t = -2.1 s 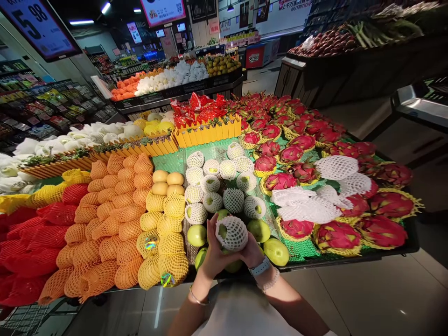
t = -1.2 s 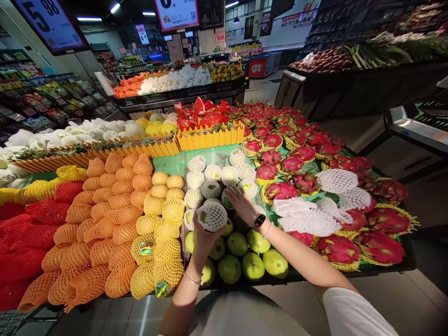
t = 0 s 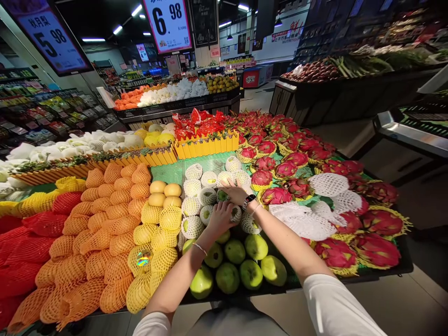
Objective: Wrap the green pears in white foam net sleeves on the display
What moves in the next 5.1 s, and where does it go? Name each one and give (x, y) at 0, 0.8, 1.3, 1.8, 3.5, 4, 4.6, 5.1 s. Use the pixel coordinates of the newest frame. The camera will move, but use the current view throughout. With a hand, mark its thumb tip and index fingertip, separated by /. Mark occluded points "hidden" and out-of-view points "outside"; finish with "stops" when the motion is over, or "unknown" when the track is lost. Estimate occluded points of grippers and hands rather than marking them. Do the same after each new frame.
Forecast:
white foam net sleeve: (327, 213) (327, 213) (326, 210) (338, 201) (216, 267) (225, 267) (223, 273) (217, 261)
left hand: (238, 225)/(235, 208) (169, 253)/(171, 260) (173, 251)/(173, 255) (177, 248)/(178, 250) (209, 295)/(202, 296) (206, 267)/(208, 273) (223, 301)/(236, 291) (216, 274)/(219, 285)
right hand: (229, 199)/(216, 190) (293, 225)/(290, 214) (333, 228)/(328, 218) (358, 218)/(358, 219) (225, 255)/(227, 257) (235, 253)/(232, 259) (228, 280)/(223, 256) (232, 276)/(223, 247)

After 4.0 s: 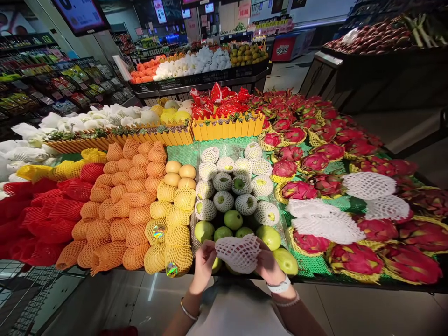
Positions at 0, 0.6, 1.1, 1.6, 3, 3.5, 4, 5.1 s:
white foam net sleeve: (238, 253) (237, 259) (230, 246) (223, 251) (220, 202) (219, 202) (222, 226) (243, 227)
green pear: (233, 219) (233, 219) (233, 219) (233, 219) (231, 219) (237, 223) (262, 222) (253, 223)
left hand: (217, 248)/(219, 254) (234, 283)/(247, 276) (227, 256)/(228, 266) (227, 259)/(232, 259) (218, 202)/(216, 196) (216, 202)/(215, 196) (224, 231)/(222, 226) (241, 238)/(243, 230)
right hand: (248, 241)/(244, 245) (239, 265)/(235, 242) (241, 260)/(235, 232) (231, 262)/(227, 233) (234, 229)/(226, 212) (238, 233)/(237, 212) (276, 229)/(269, 210) (243, 239)/(261, 212)

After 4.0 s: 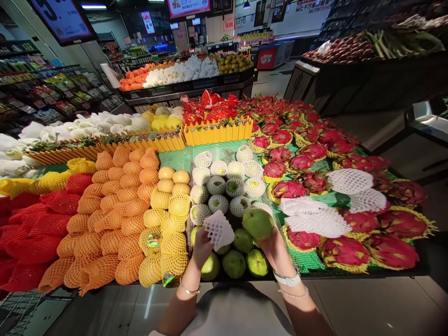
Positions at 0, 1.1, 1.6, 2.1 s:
white foam net sleeve: (218, 230) (237, 229) (242, 237) (243, 239)
green pear: (257, 223) (249, 224) (245, 230) (243, 238)
left hand: (220, 234)/(218, 230) (238, 241)/(239, 233) (227, 228)/(229, 226) (222, 227)/(224, 228)
right hand: (271, 229)/(263, 211) (240, 241)/(256, 213) (248, 241)/(252, 216) (256, 231)/(242, 223)

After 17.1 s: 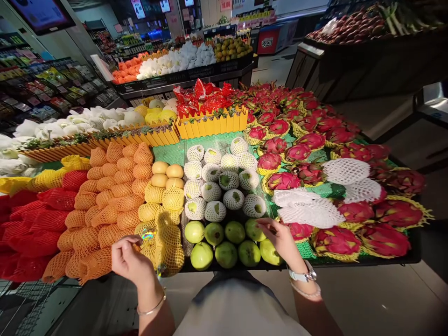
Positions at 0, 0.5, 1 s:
left hand: (128, 240)/(138, 244) (169, 240)/(171, 238) (141, 331)/(142, 302)
right hand: (258, 226)/(252, 224) (261, 214)/(258, 213) (181, 275)/(184, 271)

